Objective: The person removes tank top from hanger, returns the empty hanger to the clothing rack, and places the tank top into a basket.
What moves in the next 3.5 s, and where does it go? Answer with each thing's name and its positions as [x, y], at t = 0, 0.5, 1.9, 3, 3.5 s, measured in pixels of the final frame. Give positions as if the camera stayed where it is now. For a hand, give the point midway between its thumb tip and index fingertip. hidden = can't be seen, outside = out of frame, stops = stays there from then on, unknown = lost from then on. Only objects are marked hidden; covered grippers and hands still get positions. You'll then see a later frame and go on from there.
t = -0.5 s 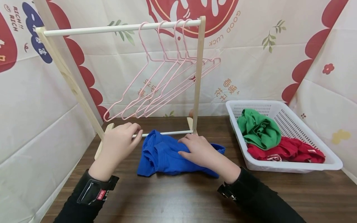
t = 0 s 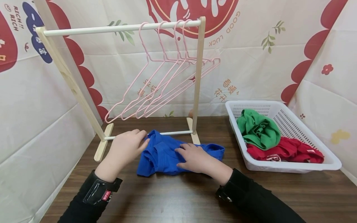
blue tank top: [172, 155] [170, 155] [178, 158] [194, 152] [199, 142]
left hand: [153, 139] [157, 149] [161, 148] [171, 140] [176, 133]
right hand: [181, 158] [178, 160] [194, 145] [210, 123] [219, 110]

